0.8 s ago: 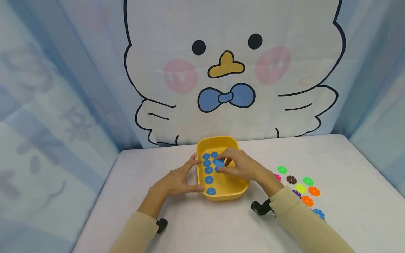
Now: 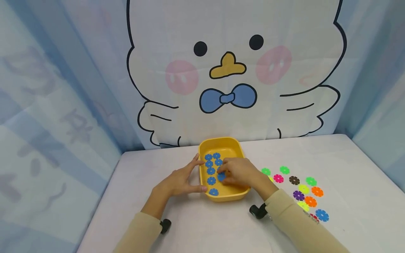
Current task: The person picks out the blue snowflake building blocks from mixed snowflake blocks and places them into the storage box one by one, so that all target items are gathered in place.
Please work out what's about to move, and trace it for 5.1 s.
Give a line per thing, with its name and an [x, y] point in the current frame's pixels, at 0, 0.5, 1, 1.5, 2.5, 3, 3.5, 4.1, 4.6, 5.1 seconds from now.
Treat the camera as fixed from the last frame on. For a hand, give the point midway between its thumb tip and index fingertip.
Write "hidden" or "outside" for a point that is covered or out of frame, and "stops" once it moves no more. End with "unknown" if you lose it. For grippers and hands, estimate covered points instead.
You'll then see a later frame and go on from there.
right hand: [220, 178] [220, 177] [236, 171] [261, 177] [294, 185] [307, 197] [313, 207] [315, 215] stops

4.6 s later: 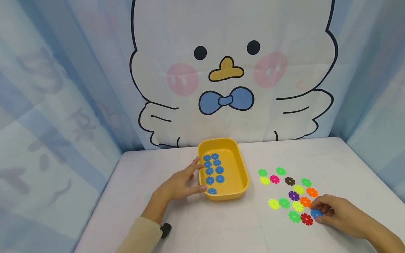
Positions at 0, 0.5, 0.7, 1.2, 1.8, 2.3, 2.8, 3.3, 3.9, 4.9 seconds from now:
blue snowflake block: [316, 214] [317, 215] [318, 217] [311, 208] [284, 188] [267, 178] [253, 171] [241, 168] [229, 170] [220, 181]
right hand: [313, 213] [311, 216] [312, 217] [305, 209] [279, 190] [263, 181] [251, 174] [237, 171] [225, 173] [218, 185]

